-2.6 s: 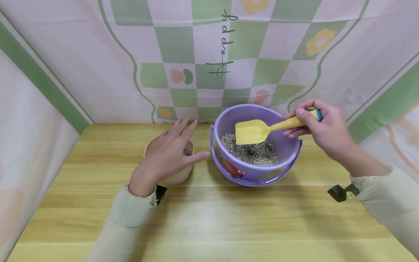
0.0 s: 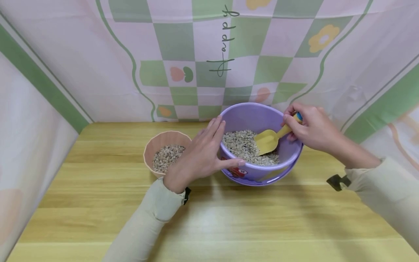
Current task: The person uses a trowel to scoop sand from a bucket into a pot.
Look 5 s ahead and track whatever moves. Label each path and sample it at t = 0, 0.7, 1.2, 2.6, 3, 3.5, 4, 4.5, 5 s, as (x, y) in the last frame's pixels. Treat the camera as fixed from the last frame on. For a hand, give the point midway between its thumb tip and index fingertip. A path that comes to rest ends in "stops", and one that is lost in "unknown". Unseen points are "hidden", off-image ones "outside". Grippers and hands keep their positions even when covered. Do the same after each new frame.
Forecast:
yellow plastic trowel: (279, 135) (266, 136) (265, 137) (261, 135) (259, 134) (259, 133) (259, 132) (261, 131) (266, 131)
right hand: (292, 120) (278, 119) (280, 119) (282, 118) (280, 117) (283, 116) (283, 115) (289, 114) (298, 115)

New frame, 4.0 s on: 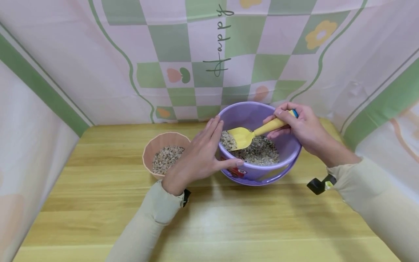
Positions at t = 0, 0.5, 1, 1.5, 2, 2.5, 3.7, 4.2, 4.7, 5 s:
yellow plastic trowel: (257, 132) (259, 131) (263, 130) (271, 128) (277, 124) (276, 122) (228, 126) (212, 129) (205, 132) (202, 132)
right hand: (281, 114) (287, 113) (296, 113) (307, 112) (316, 109) (314, 105) (260, 105) (239, 108) (226, 114) (220, 120)

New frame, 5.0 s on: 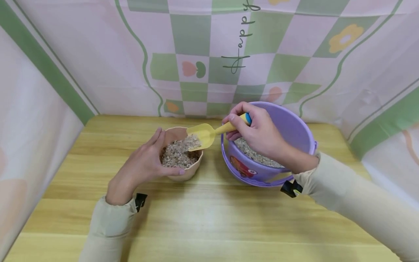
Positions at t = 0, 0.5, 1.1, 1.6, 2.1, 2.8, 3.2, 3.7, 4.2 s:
yellow plastic trowel: (218, 130) (220, 129) (241, 121) (271, 118) (288, 129) (286, 138) stops
right hand: (238, 119) (239, 125) (275, 114) (311, 110) (323, 122) (305, 127) (305, 123) (309, 123) (311, 123)

